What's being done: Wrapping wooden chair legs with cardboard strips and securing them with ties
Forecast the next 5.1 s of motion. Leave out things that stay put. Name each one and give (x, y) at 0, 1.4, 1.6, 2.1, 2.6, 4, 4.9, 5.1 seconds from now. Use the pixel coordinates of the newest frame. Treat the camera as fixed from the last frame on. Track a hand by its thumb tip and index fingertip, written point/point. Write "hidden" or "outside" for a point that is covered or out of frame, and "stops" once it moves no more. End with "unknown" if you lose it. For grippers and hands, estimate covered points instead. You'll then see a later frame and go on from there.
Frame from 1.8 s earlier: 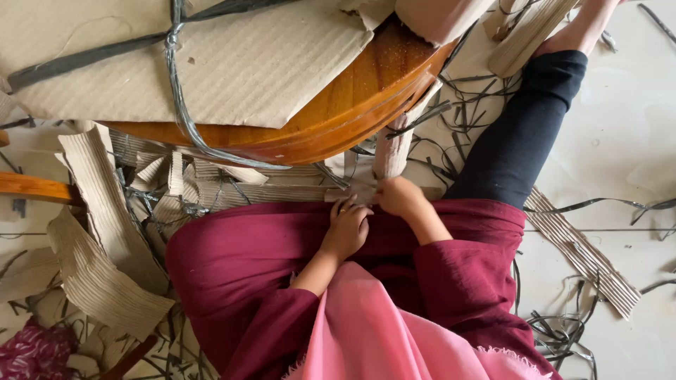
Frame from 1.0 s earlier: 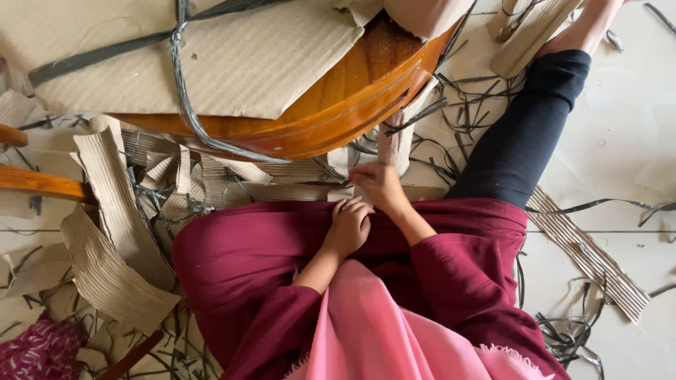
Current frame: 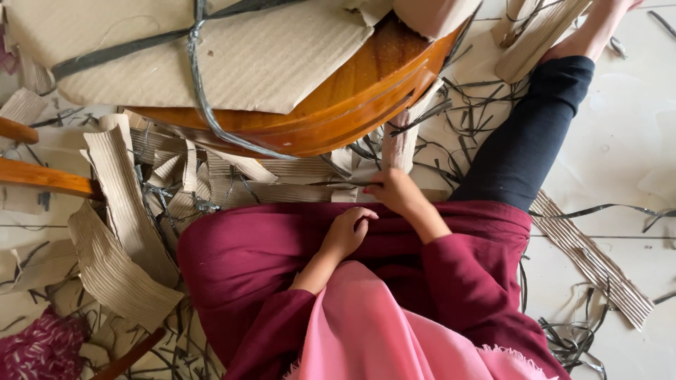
thin black plastic tie: (357, 185) (349, 191) (354, 200) (373, 179) (473, 154) (408, 126) (412, 165) (413, 167)
wide grey plastic strip: (333, 169) (346, 190) (358, 205) (369, 206) (361, 196) (380, 199) stops
left hand: (366, 220)/(376, 215) (345, 207)/(330, 186) (361, 205)/(358, 203) (361, 186)/(366, 184) (361, 183)/(365, 178) (355, 135)/(353, 133) (415, 168)/(416, 165) (415, 167)/(422, 159)
right hand: (368, 190)/(373, 191) (360, 197)/(360, 196) (364, 207)/(354, 204) (395, 183)/(389, 177) (487, 158)/(484, 156) (421, 118)/(417, 119) (423, 181)/(420, 180) (410, 189)/(410, 192)

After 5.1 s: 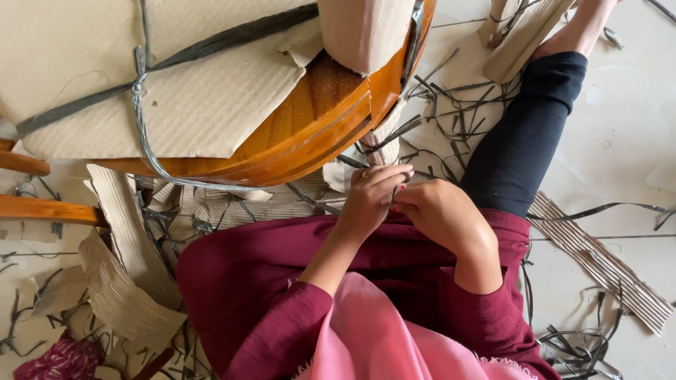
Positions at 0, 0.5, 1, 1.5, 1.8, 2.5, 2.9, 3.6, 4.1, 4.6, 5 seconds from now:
thin black plastic tie: (399, 184) (391, 180) (383, 175) (380, 171) (379, 170) (381, 181) (385, 167) (391, 164) (390, 180) (390, 170) (383, 171)
left hand: (401, 183)/(408, 175) (385, 182)/(403, 171) (381, 178)/(378, 166) (377, 167)/(362, 154) (376, 166)/(360, 154) (352, 180)/(353, 181) (333, 172)/(339, 183) (375, 173)/(378, 169) (388, 175)/(385, 169) (383, 175)/(382, 169) (382, 174)/(378, 170)
right hand: (398, 206)/(399, 208) (396, 188)/(400, 172) (396, 180)/(397, 177) (389, 173)/(375, 179) (392, 180)/(385, 183) (398, 179)/(394, 178) (406, 147)/(403, 149) (416, 157)/(412, 153) (409, 188)/(404, 182) (404, 175)/(406, 163) (391, 178)/(390, 172)

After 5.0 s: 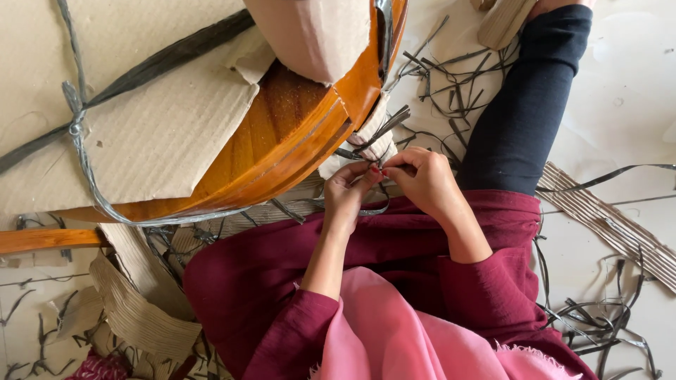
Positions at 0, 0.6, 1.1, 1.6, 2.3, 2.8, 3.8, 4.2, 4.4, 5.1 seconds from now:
right hand: (388, 171)/(386, 166) (383, 168)/(382, 160) (380, 171)/(383, 165) (383, 165)/(381, 162) (390, 151)/(397, 132) (388, 149)/(394, 151) (381, 179)/(382, 178) (382, 172)/(385, 172) (384, 168)/(388, 166) (384, 162)/(378, 161)

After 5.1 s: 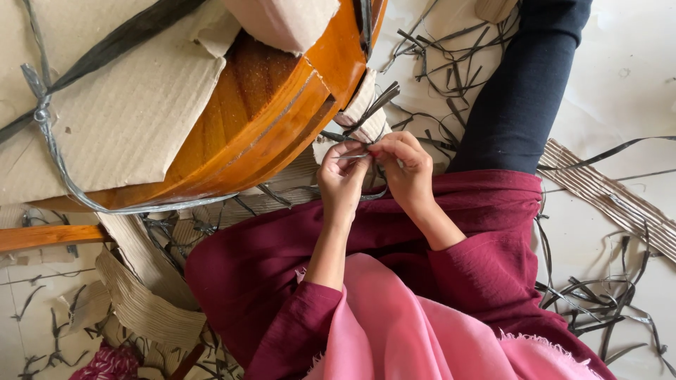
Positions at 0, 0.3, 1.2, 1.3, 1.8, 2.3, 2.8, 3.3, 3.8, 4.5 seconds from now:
left hand: (369, 152)/(359, 143) (364, 153)/(357, 146) (376, 154)/(366, 149) (376, 152)/(365, 146) (377, 153)/(366, 148) (373, 154)/(366, 149) (367, 154)/(366, 152) (353, 147)/(351, 150) (370, 185)/(368, 174) (393, 200)/(399, 192)
right hand: (377, 148)/(371, 147) (369, 150)/(376, 140) (379, 151)/(373, 149) (380, 152)/(372, 149) (374, 152)/(373, 147) (376, 156)/(371, 150) (373, 154)/(377, 146) (389, 130)/(392, 134) (391, 174)/(384, 167) (427, 148)/(460, 111)

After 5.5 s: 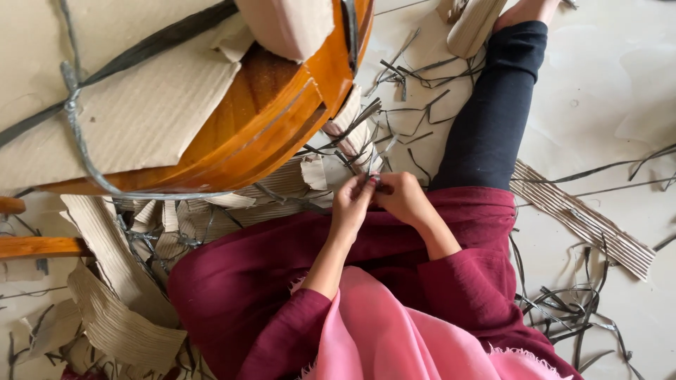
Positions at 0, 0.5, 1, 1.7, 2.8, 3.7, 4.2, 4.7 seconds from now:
thin black plastic tie: (374, 183) (366, 177) (414, 137) (354, 186) (338, 187) (345, 183) (367, 148) (362, 159)
left hand: (377, 177)/(375, 175) (365, 180)/(374, 188) (365, 195)/(376, 191) (340, 177)/(349, 173) (335, 184)/(321, 170) (313, 183)/(318, 180) (319, 179)/(320, 175) (347, 172)/(343, 159)
right hand: (370, 195)/(372, 190) (368, 173)/(371, 173) (416, 133)/(404, 142) (362, 196)/(358, 197) (342, 194)/(339, 190) (373, 180)/(371, 178) (409, 126)/(407, 126) (374, 139)/(374, 141)

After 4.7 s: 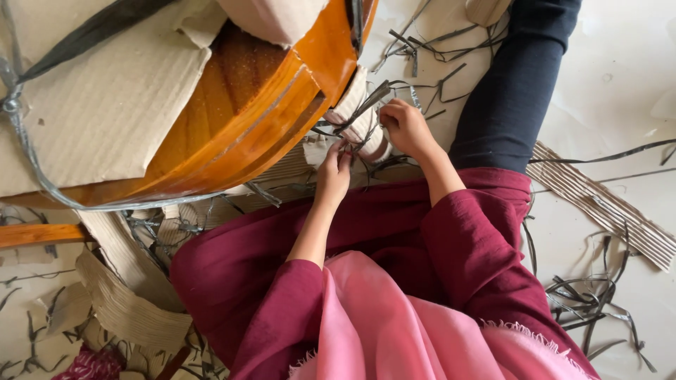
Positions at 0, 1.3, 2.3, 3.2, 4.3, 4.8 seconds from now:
thin black plastic tie: (365, 138) (380, 177) (365, 166) (372, 173) (376, 158) (384, 159)
left hand: (350, 153)/(345, 139) (384, 174)/(392, 166) (361, 161)/(356, 153) (376, 175)/(373, 175) (363, 159)/(365, 164) (376, 161)/(374, 161)
right hand: (379, 116)/(379, 118) (382, 181)/(378, 181) (379, 171)/(368, 172) (382, 178)/(379, 173) (391, 145)/(394, 144) (391, 167)/(393, 160)

